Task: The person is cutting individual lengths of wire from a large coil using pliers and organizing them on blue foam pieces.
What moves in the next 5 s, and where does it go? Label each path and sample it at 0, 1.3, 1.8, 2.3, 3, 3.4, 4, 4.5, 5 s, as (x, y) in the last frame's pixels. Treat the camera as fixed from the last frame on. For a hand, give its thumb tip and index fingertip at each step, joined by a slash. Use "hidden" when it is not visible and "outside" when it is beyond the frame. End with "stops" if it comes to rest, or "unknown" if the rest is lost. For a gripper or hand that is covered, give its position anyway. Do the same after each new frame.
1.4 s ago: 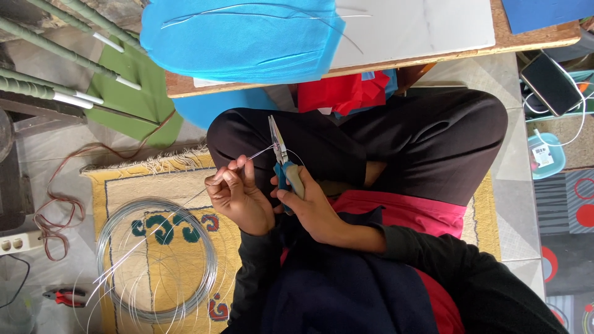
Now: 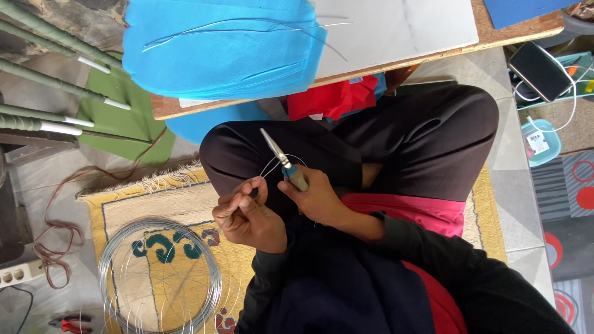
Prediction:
blue and grey needle-nose pliers: (287, 165) (290, 161) (295, 169) (291, 159) (323, 157) (337, 154) stops
short silver wire piece: (227, 214) (219, 188) (220, 174) (222, 178) (197, 139) (231, 48) (211, 47) (208, 49) (217, 47)
straight silver wire piece: (226, 216) (216, 190) (217, 175) (219, 180) (194, 139) (225, 48) (148, 62) (160, 58) (165, 59)
long curved silver wire: (303, 162) (304, 154) (304, 228) (314, 214) (325, 209) (326, 203) (327, 196) (325, 192) (325, 190)
left hand: (239, 196)/(241, 196) (229, 180)/(226, 178) (237, 170)/(233, 166) (231, 174)/(230, 175) (239, 145)/(239, 139) (274, 52)/(276, 49) (159, 60)/(159, 50) (165, 70)/(166, 54) (167, 76)/(168, 60)
right hand: (277, 181)/(289, 188) (284, 176)/(301, 183) (288, 184)/(303, 194) (288, 178)/(295, 181) (311, 176)/(325, 187) (332, 176)/(337, 183) (333, 176)/(336, 177) stops

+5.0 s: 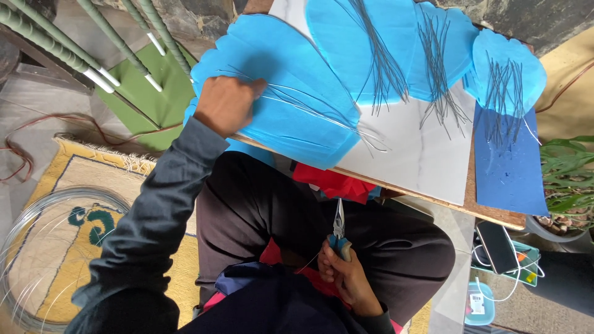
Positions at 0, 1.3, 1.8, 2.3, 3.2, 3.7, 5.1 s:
blue and grey needle-nose pliers: (339, 230) (317, 232) (329, 231) (331, 232) (348, 281) (438, 158) (432, 147)
straight silver wire piece: (251, 85) hidden hidden hidden (306, 217) (278, 195) (310, 201)
long curved silver wire: (314, 258) (298, 263) (298, 247) (293, 245) (299, 253) (294, 245) (310, 256)
left hand: (243, 98)/(252, 88) (259, 181)/(260, 182) (309, 201)/(318, 205) (319, 230)/(322, 228) (313, 234)/(317, 231) (305, 211)/(312, 210) (332, 224)/(333, 224)
right hand: (325, 249)/(326, 250) (304, 254)/(311, 262) (329, 253)/(323, 262) (323, 272)/(298, 253) (355, 317)/(319, 308) (429, 176)/(455, 157) (340, 214)/(332, 212)

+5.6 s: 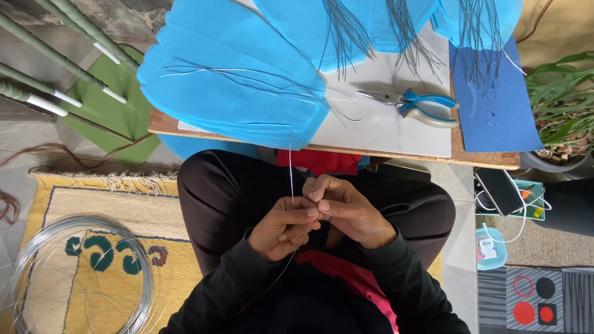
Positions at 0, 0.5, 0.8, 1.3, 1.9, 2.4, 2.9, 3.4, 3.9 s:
straight silver wire piece: (292, 190) (294, 192) (292, 192) (288, 196) (318, 208) (325, 227) (328, 231) (330, 217) (321, 198)
long curved silver wire: (297, 249) (298, 247) (297, 246) (297, 242) (309, 241) (313, 250) (315, 255) (314, 247) (316, 207)
left hand: (314, 215)/(315, 213) (315, 214)/(318, 212) (314, 209)/(315, 208) (309, 198)/(314, 200) (324, 209)/(346, 234) (329, 224)/(340, 263) (332, 227)/(341, 272) (328, 218)/(346, 236) (305, 217)/(323, 211)
right hand: (317, 202)/(316, 199) (319, 202)/(321, 199) (318, 198)/(318, 195) (317, 192)/(313, 191) (341, 176)/(335, 168) (342, 185)/(335, 177) (348, 192)/(343, 181) (347, 175)/(342, 175) (369, 119)/(365, 120)

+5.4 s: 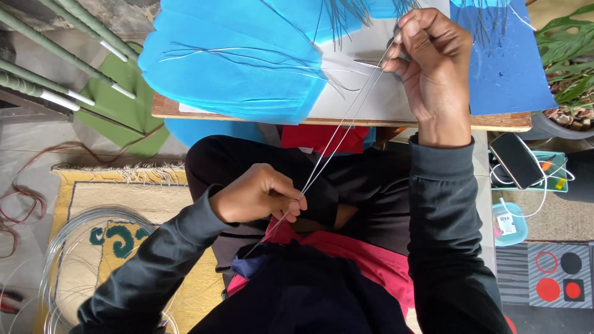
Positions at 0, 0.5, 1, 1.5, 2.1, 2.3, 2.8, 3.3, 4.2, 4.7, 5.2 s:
straight silver wire piece: (323, 156) (323, 153) (321, 159) (324, 162) (321, 163) (319, 163) (319, 161) (315, 157) (329, 129) (349, 58) outside
long curved silver wire: (304, 190) (315, 184) (311, 186) (313, 181) (309, 181) (308, 182) (308, 181) (302, 180) (308, 176) (327, 114) (383, 74)
left hand: (296, 208)/(305, 208) (308, 202)/(319, 192) (332, 140)/(338, 129) (333, 144)/(341, 141) (328, 144)/(339, 146) (328, 145)/(338, 147) (327, 145)/(337, 147) (321, 144)/(329, 141) (304, 188)/(310, 184) (345, 51)/(362, 41) outside
right hand: (409, 24)/(405, 23) (403, 44)/(398, 45) (378, 65)/(372, 67) (368, 75)/(364, 70) (365, 76)/(360, 74) (361, 81)/(356, 79) (354, 92)/(350, 85) (349, 90)/(349, 87) (401, 25)/(396, 15) (282, 199)/(245, 181) (414, 138)/(410, 110)

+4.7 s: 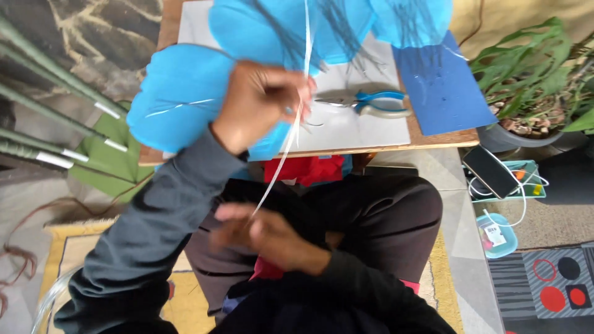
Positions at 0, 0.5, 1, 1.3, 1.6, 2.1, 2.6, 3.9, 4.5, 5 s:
blue and grey needle-nose pliers: (354, 103) (354, 103) (354, 103) (354, 103) (354, 103) (356, 103) (370, 100) (258, 194) stops
straight silver wire piece: (302, 97) (172, 15) (172, 158) (175, 173) (181, 171) (158, 192) (148, 197) (136, 242) (137, 238) (142, 231)
long curved silver wire: (290, 144) (328, 109) (308, 154) (293, 165) (298, 168) (303, 172) (277, 172) (265, 179) (271, 177) (276, 174)
left hand: (298, 93)/(309, 84) (202, 26)/(202, 31) (245, 150)/(252, 150) (239, 163)/(246, 163) (242, 166)/(249, 166) (220, 180)/(225, 180) (211, 183)/(211, 182) (193, 211)/(187, 209) (198, 209)/(192, 206) (197, 203)/(199, 200)
right hand: (256, 222)/(224, 209) (370, 158)/(363, 135) (352, 169)/(335, 155) (319, 167)/(298, 165) (319, 161)/(301, 166) (361, 118)/(374, 100) (375, 121)/(382, 107) (261, 234)/(262, 221) (258, 230)/(260, 218) (258, 224)/(259, 219)

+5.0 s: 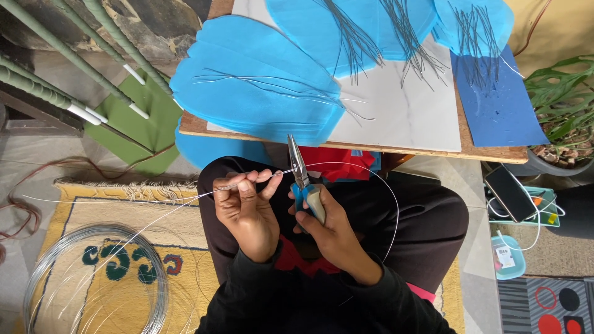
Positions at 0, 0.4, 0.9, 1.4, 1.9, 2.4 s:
blue and grey needle-nose pliers: (301, 177) (302, 176) (310, 179) (315, 181) (312, 183) (363, 193)
straight silver wire piece: (186, 199) (187, 201) (198, 212) (205, 181) (206, 180) (225, 114)
long curved silver wire: (325, 163) (324, 163) (338, 163) (342, 168) (345, 168) (417, 204)
left hand: (242, 180)/(245, 178) (243, 180)/(245, 179) (252, 186)/(253, 187) (254, 176)/(256, 174) (250, 175)/(251, 173) (280, 138)/(282, 139)
right hand: (299, 210)/(300, 206) (298, 204)/(301, 195) (292, 201)/(299, 201) (300, 203)/(304, 215) (302, 197)/(307, 213) (343, 208)/(346, 223)

